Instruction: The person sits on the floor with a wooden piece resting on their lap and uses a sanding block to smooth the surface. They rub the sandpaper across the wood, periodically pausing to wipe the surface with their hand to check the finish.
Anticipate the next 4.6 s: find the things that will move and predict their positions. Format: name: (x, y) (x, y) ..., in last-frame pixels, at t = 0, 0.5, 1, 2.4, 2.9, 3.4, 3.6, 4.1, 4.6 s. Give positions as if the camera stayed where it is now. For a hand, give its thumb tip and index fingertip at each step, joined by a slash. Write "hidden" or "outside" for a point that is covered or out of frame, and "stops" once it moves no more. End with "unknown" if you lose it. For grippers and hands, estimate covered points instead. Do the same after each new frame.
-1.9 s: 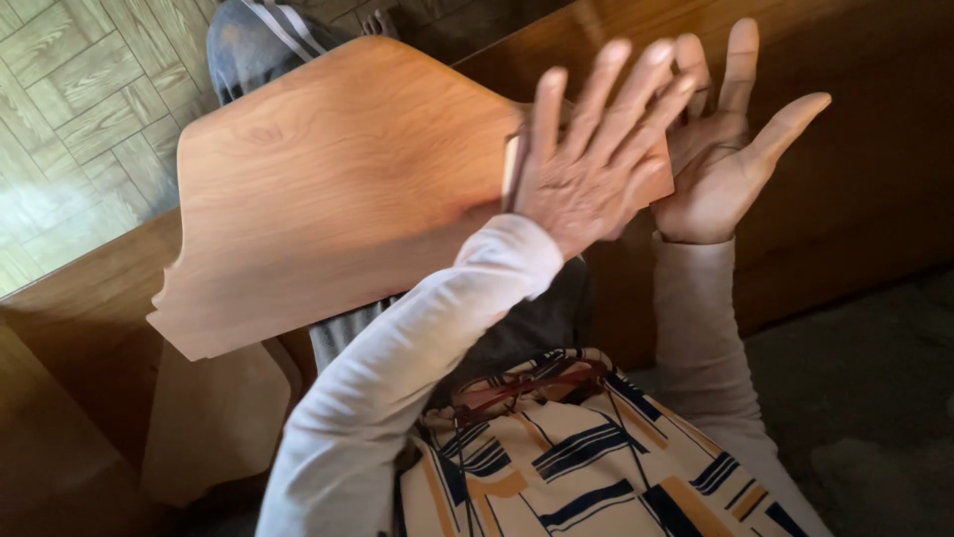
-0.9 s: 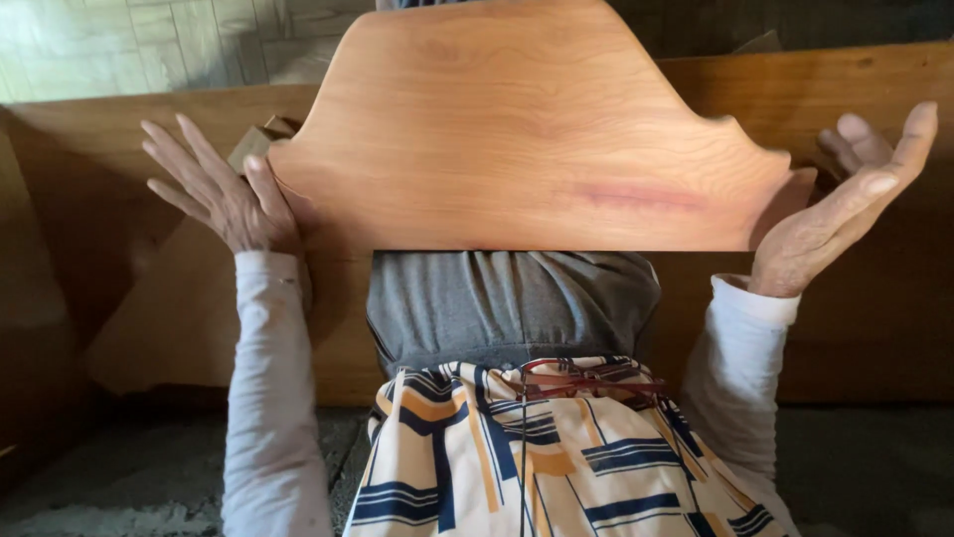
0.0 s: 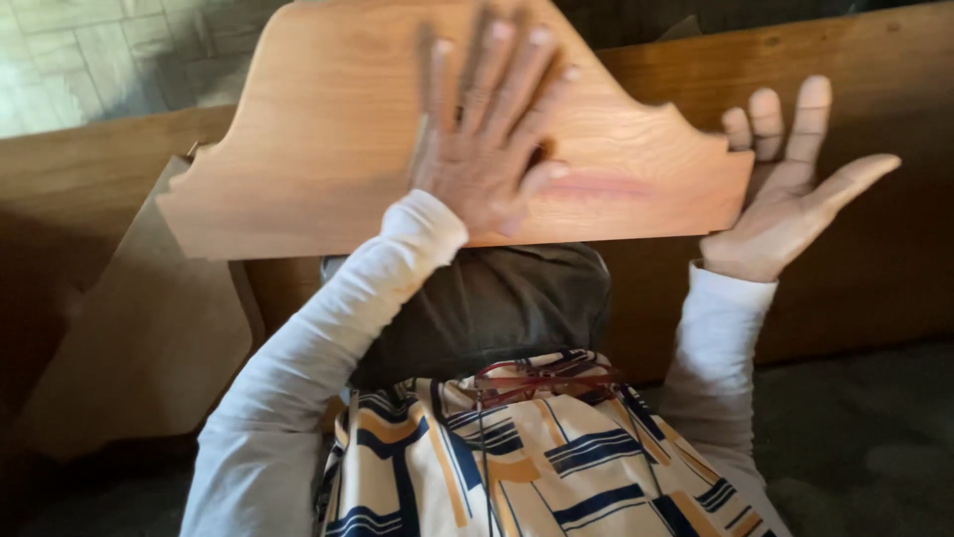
shaped wooden board with a reddish streak: (440, 134) (431, 136) (424, 138) (424, 136) (416, 137) (415, 136) (405, 145) (413, 137) (414, 144)
reddish sandpaper block: (484, 179) (642, 160) (620, 181) (390, 133) (222, 199) (177, 233) (205, 243) (132, 245) (400, 166)
left hand: (574, 173)/(572, 70) (774, 156)/(852, 98) (743, 183)/(799, 129) (445, 67)/outside (191, 134)/(102, 81) (127, 191)/(53, 173) (140, 197)/(99, 181) (56, 198)/(49, 188) (403, 98)/(330, 20)
right hand: (882, 173)/(810, 82) (869, 175)/(799, 78) (845, 179)/(778, 87) (775, 132)/(790, 76) (792, 120)/(817, 56) (755, 108)/(689, 100) (759, 96)/(692, 90) (748, 117)/(693, 107) (739, 117)/(694, 106)

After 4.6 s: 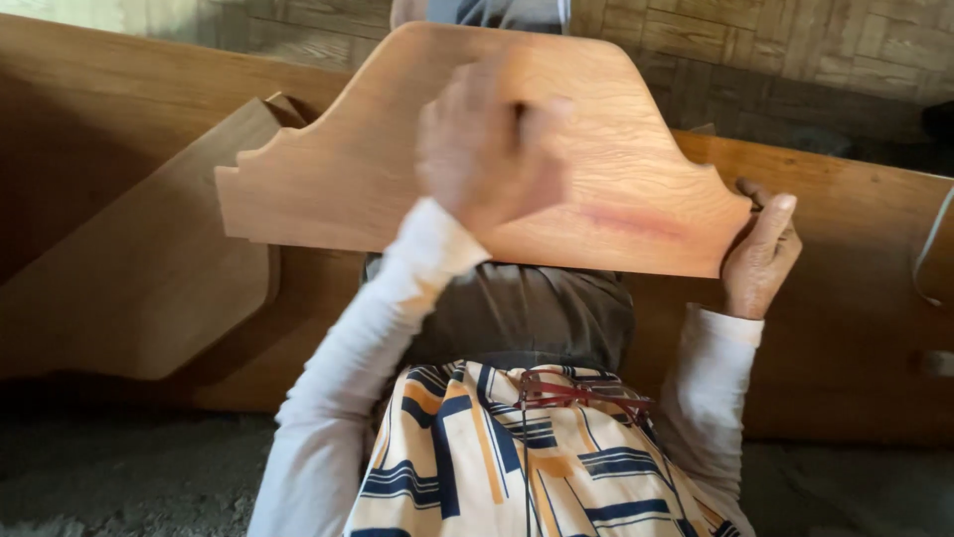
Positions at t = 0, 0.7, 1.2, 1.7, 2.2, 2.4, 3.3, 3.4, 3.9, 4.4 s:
shaped wooden board with a reddish streak: (492, 161) (508, 161) (494, 159) (523, 159) (525, 157) (534, 156) (493, 131) (492, 133) (455, 117) (502, 129)
reddish sandpaper block: (514, 172) (551, 171) (582, 165) (752, 150) (763, 157) (769, 150) (741, 66) (744, 65) (735, 68) (788, 38)
left hand: (539, 116)/(497, 40) (274, 164)/(249, 176) (308, 196)/(225, 180) (338, 167)/(302, 166) (442, 52)/(391, 72) (446, 48)/(396, 66) (576, 122)/(560, 21) (605, 178)/(610, 73) (636, 139)/(656, 85) (424, 11)/outside
right hand: (788, 201)/(742, 186) (711, 202)/(758, 153) (578, 195)/(630, 92) (754, 175)/(781, 187) (786, 173)/(787, 167) (792, 164)/(783, 155) (775, 57)/(762, 75) (773, 62)/(764, 70) (753, 86)/(743, 79) (804, 58)/(802, 45)

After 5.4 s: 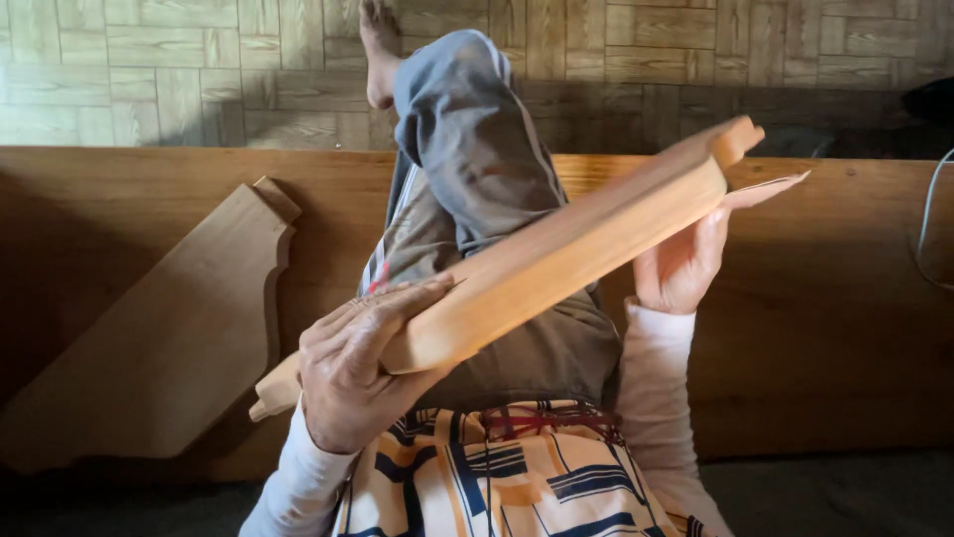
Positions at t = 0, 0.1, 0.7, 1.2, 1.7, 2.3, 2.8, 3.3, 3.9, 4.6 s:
shaped wooden board with a reddish streak: (529, 265) (528, 253) (554, 239) (531, 215) (480, 143) (485, 130) (458, 144) (471, 132) (448, 142) (480, 137)
reddish sandpaper block: (753, 194) (783, 179) (746, 179) (724, 113) (535, 105) (383, 226) (595, 62) (406, 220) (531, 159) (628, 130)
left hand: (468, 345)/(438, 287) (465, 332)/(462, 281) (518, 325)/(548, 289) (522, 271)/(535, 239) (399, 213)/(349, 150) (310, 233)/(306, 145) (322, 211)/(304, 138) (303, 213)/(299, 137) (346, 126)/(316, 92) (420, 55)/(393, 72)
right hand: (716, 210)/(742, 170) (724, 186)/(718, 144) (695, 167)/(711, 125) (656, 141)/(693, 96) (537, 138)/(568, 73) (367, 310)/(360, 222) (573, 81)/(616, 19) (422, 263)/(367, 231) (564, 230)/(496, 176) (636, 197)/(628, 110)

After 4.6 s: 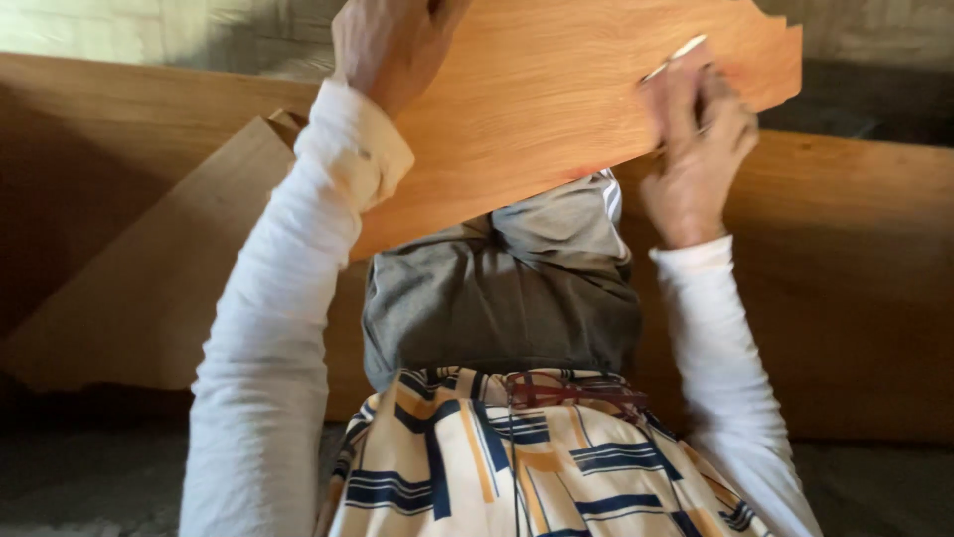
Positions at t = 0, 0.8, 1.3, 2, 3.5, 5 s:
shaped wooden board with a reddish streak: (522, 82) (550, 72) (529, 79) (536, 72) (544, 72) (552, 70)
reddish sandpaper block: (683, 90) (733, 78) (495, 176) (635, 150) (595, 107) (545, 35)
left hand: outside (243, 156)/(309, 156) (255, 166)/(313, 164) (243, 133)/(307, 160) (254, 94)/(311, 121) (236, 106)/(315, 120)
right hand: (677, 166)/(689, 65) (724, 136)/(705, 69) (513, 163)/(460, 161) (639, 193)/(586, 148) (591, 140)/(564, 103) (527, 85)/(492, 48)

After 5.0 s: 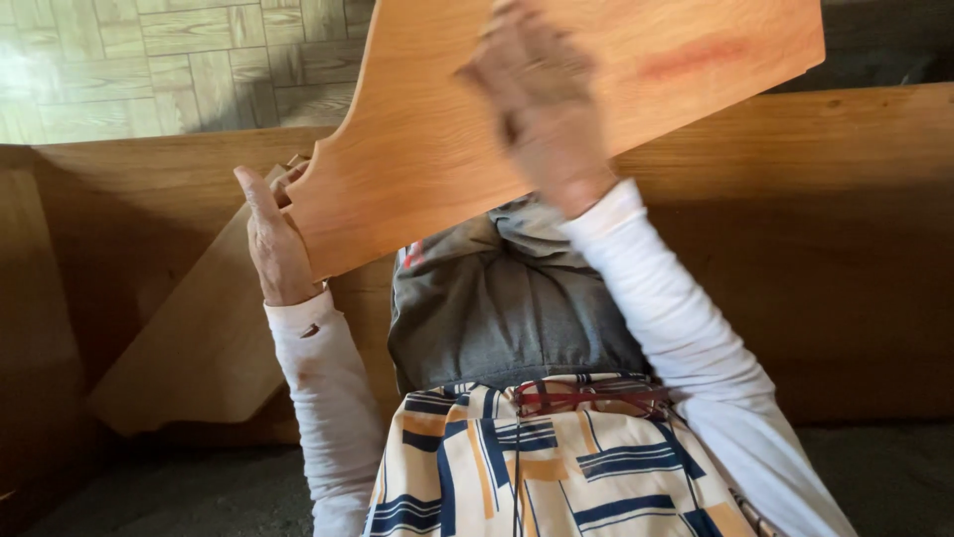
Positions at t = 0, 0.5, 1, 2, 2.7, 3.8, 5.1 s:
reddish sandpaper block: (514, 52) (781, 17) (428, 95) (465, 25) (427, 28) (752, 29) (359, 206)
left hand: (240, 172)/(316, 168) (234, 172)/(316, 161) (238, 171)/(317, 160) (247, 163)/(322, 158) (255, 158)/(319, 157) (245, 139)/(318, 143) (227, 197)/(309, 147)
right hand: (507, 102)/(464, 75) (791, 46)/outside (411, 146)/(369, 93) (464, 83)/(419, 19) (385, 76)/(380, 8) (738, 27)/outside (356, 265)/(327, 230)

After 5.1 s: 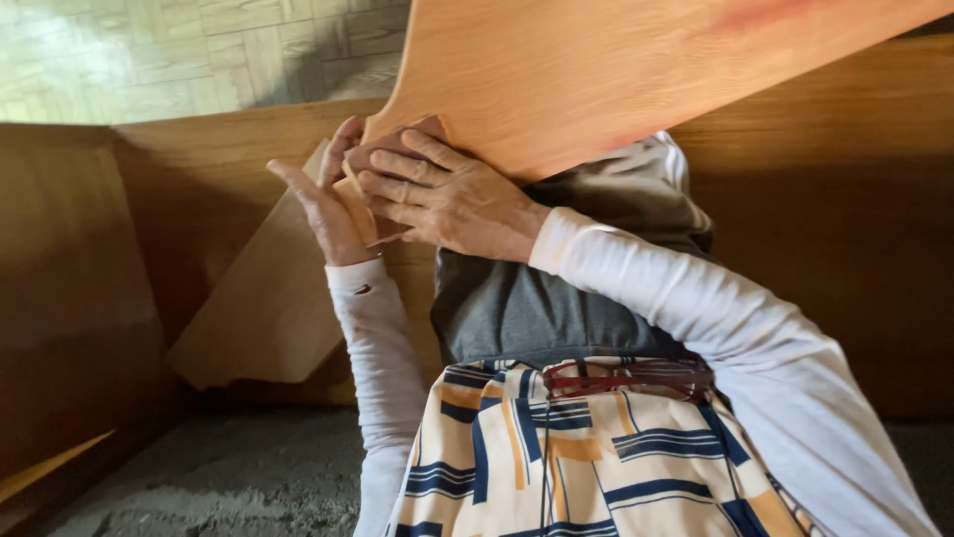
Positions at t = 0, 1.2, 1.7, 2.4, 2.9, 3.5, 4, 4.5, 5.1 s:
shaped wooden board with a reddish streak: (596, 45) (587, 56) (587, 53) (575, 56) (572, 63) (577, 61) (568, 62) (576, 63) (581, 69)
reddish sandpaper block: (400, 179) (421, 184) (628, 121) (582, 128) (556, 127) (879, 17) (793, 46) (580, 63) outside
left hand: (275, 171)/(350, 120) (277, 173)/(327, 111) (372, 148)/(369, 128) (409, 129)/(362, 110) (450, 102)/(406, 54) (467, 83)/(418, 28) (437, 74)/(396, 48) (433, 62)/(399, 30) (435, 68)/(406, 33)
right hand: (397, 238)/(368, 203) (447, 217)/(403, 201) (579, 171)/(575, 118) (562, 166)/(539, 118) (565, 169)/(527, 143) (839, 38)/(808, 7) (760, 55)/(765, 56) (581, 119)/(545, 92) (832, 19)/outside

